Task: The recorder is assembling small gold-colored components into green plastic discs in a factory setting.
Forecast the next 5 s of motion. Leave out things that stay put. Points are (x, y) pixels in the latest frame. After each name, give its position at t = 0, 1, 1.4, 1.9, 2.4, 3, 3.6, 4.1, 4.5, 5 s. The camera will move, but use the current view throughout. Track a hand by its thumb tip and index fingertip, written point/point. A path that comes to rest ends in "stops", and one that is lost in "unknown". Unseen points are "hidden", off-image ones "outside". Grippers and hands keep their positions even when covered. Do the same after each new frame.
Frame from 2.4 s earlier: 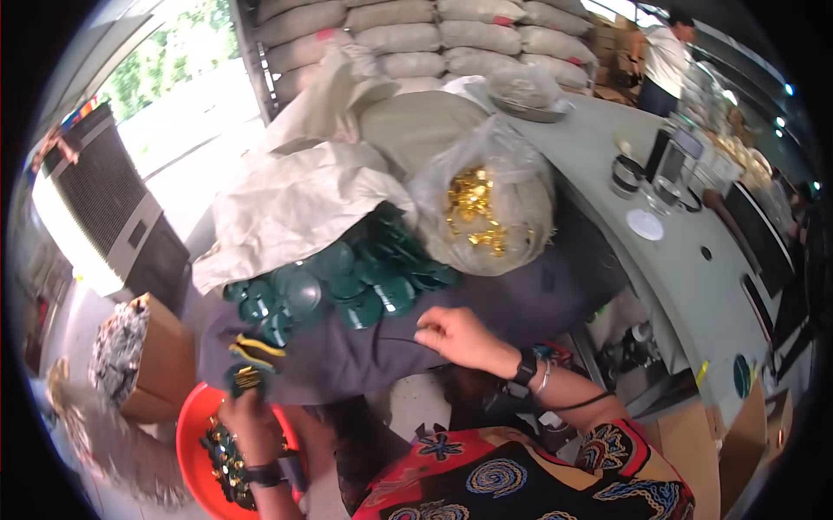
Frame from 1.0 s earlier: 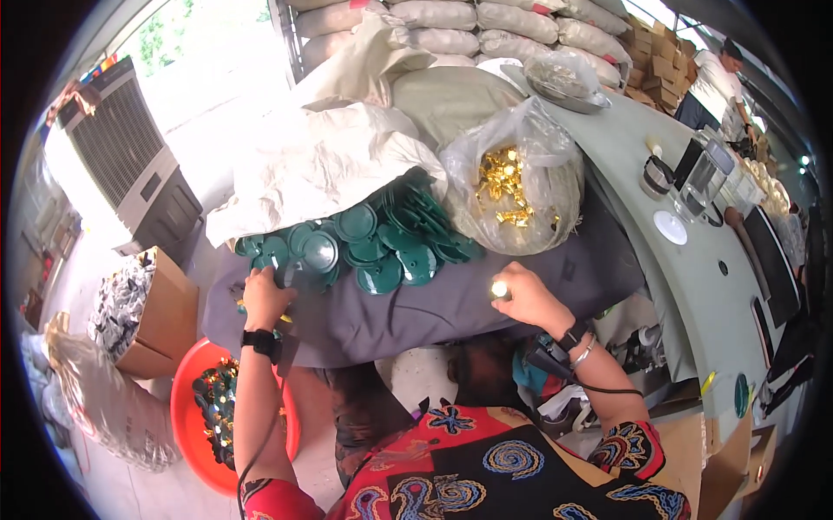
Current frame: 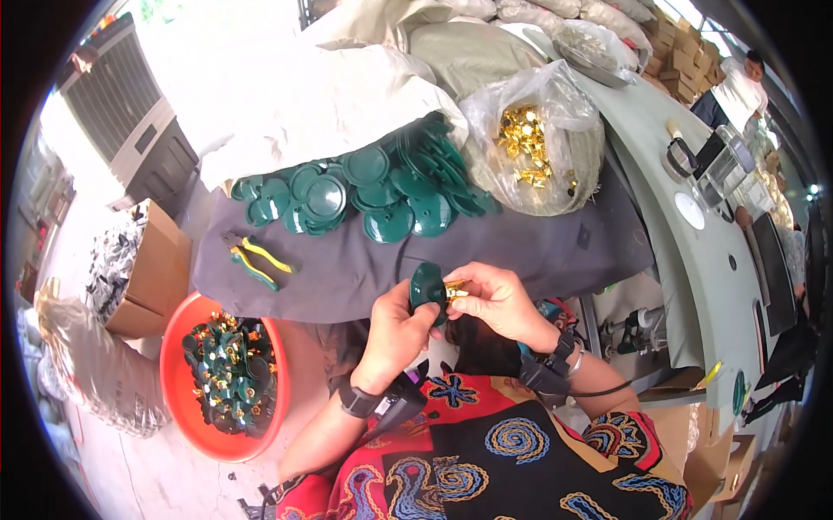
green plastic disc: (427, 291) (411, 301) (404, 297) (425, 291) (269, 284) hidden hidden hidden hidden hidden
small gold component: (454, 294) (427, 312) (414, 307) (438, 303) (281, 290) hidden hidden hidden hidden hidden
green plastic disc: hidden hidden hidden hidden hidden hidden (303, 187) (321, 229) (413, 283) (420, 302)
small gold component: hidden hidden hidden hidden hidden hidden (503, 236) (484, 253) (463, 271) (442, 297)
left hand: (434, 305)/(440, 291) (416, 319)/(421, 313) (408, 317)/(414, 309) (421, 329)/(427, 315) (273, 302)/(271, 285) (244, 300)/(236, 286) (343, 214)/(317, 174) (312, 242)/(317, 218) (384, 255)/(427, 255) (400, 272)/(436, 278)
right hand: (455, 302)/(445, 282) (424, 327)/(429, 309) (412, 324)/(420, 304) (437, 310)/(427, 308) (466, 239)/(469, 234) (516, 180)/(514, 178) (502, 245)/(510, 236) (499, 251)/(501, 245) (463, 282)/(455, 265) (446, 304)/(436, 286)

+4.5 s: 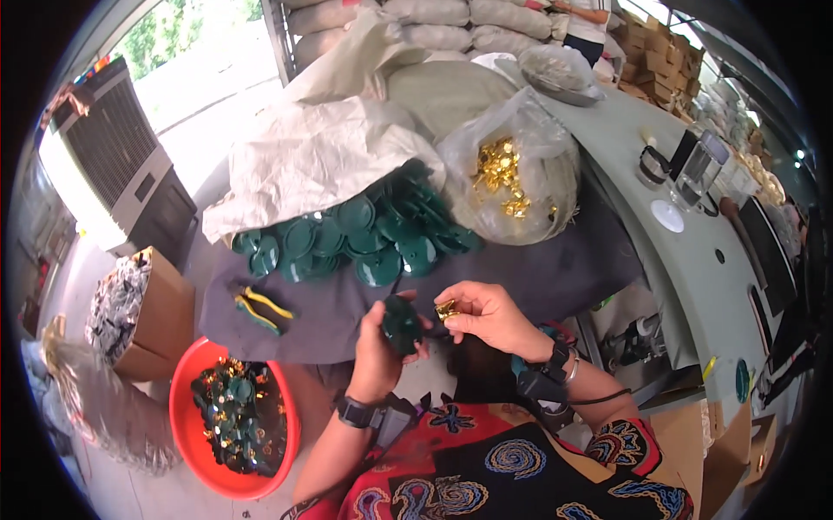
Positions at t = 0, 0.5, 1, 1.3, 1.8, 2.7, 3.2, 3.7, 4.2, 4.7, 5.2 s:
green plastic disc: (401, 325) (408, 341) (410, 344) (413, 345) (408, 337) hidden hidden hidden hidden hidden hidden
small gold component: (446, 309) (429, 336) (430, 338) (429, 339) hidden hidden hidden hidden hidden hidden hidden
green plastic disc: (379, 265) (379, 265) (379, 265) (379, 265) (379, 265) (379, 265) (377, 270) (382, 278) (378, 331) (424, 345) (425, 342)
small gold component: hidden hidden hidden hidden hidden hidden hidden (512, 230) (439, 301) (440, 330) (439, 340)
left hand: (371, 302)/(412, 298) (387, 316)/(423, 318) (389, 319)/(423, 323) (391, 317)/(426, 328) (418, 344)/(406, 316) (303, 311)/(292, 292) (396, 280)/(364, 273) (385, 283)/(370, 285) (373, 326)/(387, 310) (415, 316)/(417, 345) (413, 314)/(412, 346)
right hand: (447, 319)/(438, 304) (432, 341)/(422, 326) (431, 346)/(425, 332) (428, 350)/(427, 333) (416, 346)/(413, 352) (519, 219)/(515, 211) (522, 223)/(521, 215) (509, 238)/(513, 226) (434, 312)/(437, 297) (436, 342)/(433, 320) (438, 352)/(434, 331)

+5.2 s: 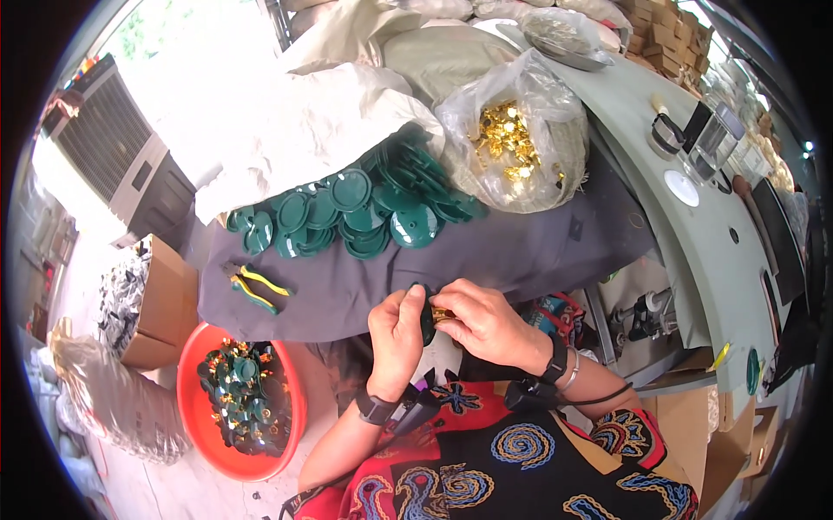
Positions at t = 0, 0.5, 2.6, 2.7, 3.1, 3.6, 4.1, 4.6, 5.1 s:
small gold component: hidden hidden (434, 277) (432, 282) (427, 303) (414, 302) hidden hidden hidden
left hand: (412, 286)/(412, 321) (437, 309)/(424, 313) (382, 265)/(382, 285) (391, 274)/(393, 294) (401, 285)/(400, 310) (400, 298)/(391, 313) (177, 350)/(168, 351) (325, 257)/(330, 225) (332, 231)/(334, 210)
right hand: (441, 326)/(435, 303) (432, 308)/(433, 316) (437, 289)/(430, 268) (431, 296)/(423, 274) (431, 314)/(422, 291) (403, 308)/(399, 304) (512, 178)/(521, 168) (503, 181)/(502, 182) (480, 245)/(479, 241)

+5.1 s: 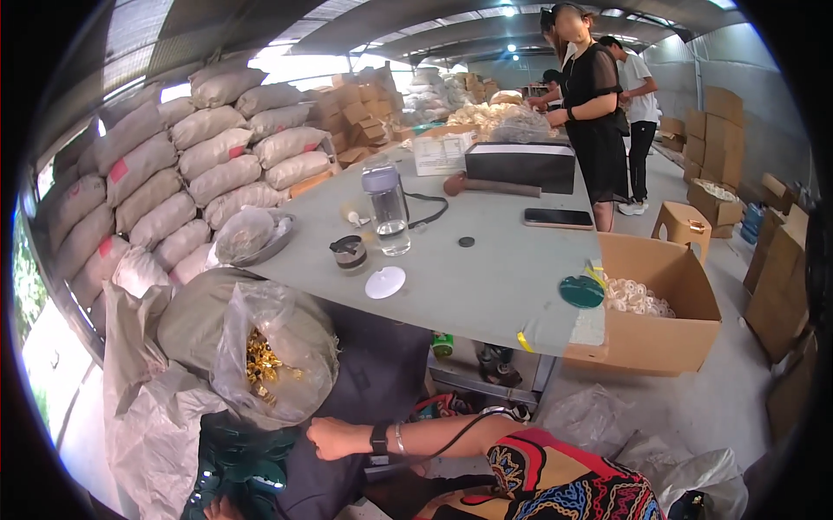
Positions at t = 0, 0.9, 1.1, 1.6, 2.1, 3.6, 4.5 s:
green plastic disc: hidden (306, 517) outside outside outside hidden hidden
small gold component: hidden (320, 502) (323, 506) (323, 511) outside hidden hidden
green plastic disc: hidden (256, 515) (256, 515) (256, 515) (256, 515) outside outside
small gold component: hidden hidden hidden hidden hidden (318, 507) outside
left hand: (235, 510)/(224, 496) outside/(314, 510) outside/(323, 514) outside/(333, 519) outside outside/(320, 519) outside
right hand: (323, 446)/(321, 444) (327, 508)/(310, 501) (330, 513)/(315, 506) (328, 515)/(314, 509) (305, 508)/(298, 500) (326, 512)/(309, 506) outside

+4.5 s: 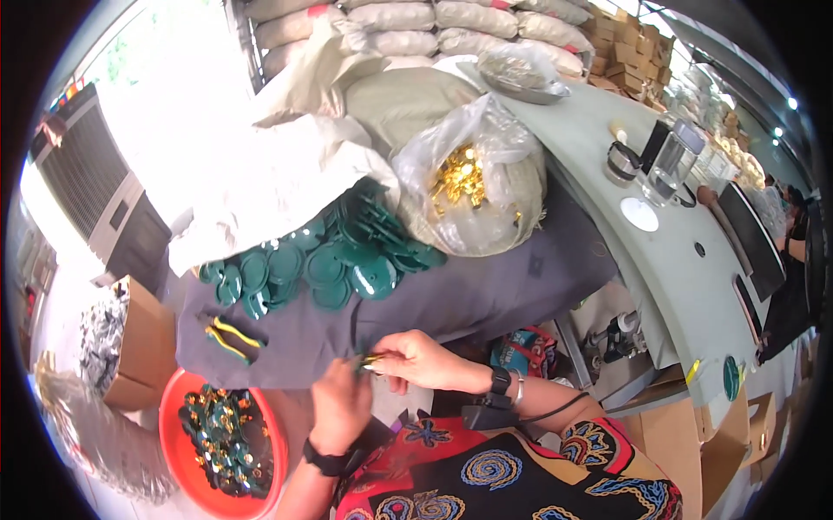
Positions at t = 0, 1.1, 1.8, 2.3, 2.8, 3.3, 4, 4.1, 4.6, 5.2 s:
green plastic disc: (331, 291) (327, 283) (367, 338) (384, 355) (276, 354) hidden hidden hidden hidden hidden
small gold component: hidden (461, 252) (410, 333) (403, 354) (296, 358) hidden hidden hidden hidden hidden
green plastic disc: hidden hidden (330, 293) (330, 293) (330, 293) (330, 293) (332, 286) (315, 298) (373, 356) (354, 358)
small gold component: hidden hidden hidden hidden hidden hidden (462, 288) (452, 296) (400, 345) (373, 346)
left hand: (357, 378)/(358, 362) (320, 290)/(323, 267) (370, 349)/(378, 349) (392, 369)/(395, 363) (287, 376)/(287, 365) (202, 387)/(189, 373) (344, 298)/(339, 298) (329, 305)/(324, 308) (385, 360)/(394, 361) (367, 371)/(359, 356)
right hand: (378, 362)/(373, 359) (461, 255)/(467, 253) (409, 343)/(403, 330) (405, 353)/(401, 341) (378, 308)/(383, 312) (473, 205)/(470, 199) (462, 295)/(452, 277) (452, 302)/(445, 289) (401, 355)/(392, 339) (367, 348)/(366, 351)

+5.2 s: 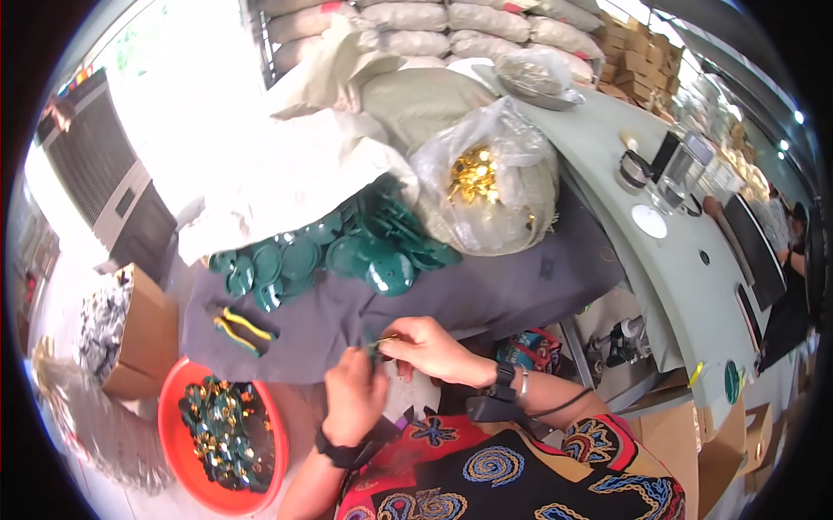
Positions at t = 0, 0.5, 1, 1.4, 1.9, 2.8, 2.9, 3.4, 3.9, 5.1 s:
clear plastic bag of gold components: (485, 178) (485, 178) (485, 178) (485, 178) (486, 177) (461, 168) (460, 167) (468, 173) (472, 170) (481, 181)
left hand: (381, 367)/(373, 351) (179, 400)/(164, 390) (296, 349)/(294, 335) (370, 312)/(362, 298) (375, 320)/(368, 300) (381, 333)/(372, 306) (383, 335)/(373, 308) (375, 323)/(368, 303) (375, 312)/(369, 296) (354, 267)/(352, 245)
right hand: (382, 344)/(379, 346) (500, 199)/(500, 199) (487, 216)/(489, 211) (471, 181)/(477, 181) (438, 170)/(443, 166) (355, 201)/(357, 195) (352, 197)/(354, 192) (404, 176)/(407, 170) (476, 221)/(471, 211) (499, 254)/(498, 242)

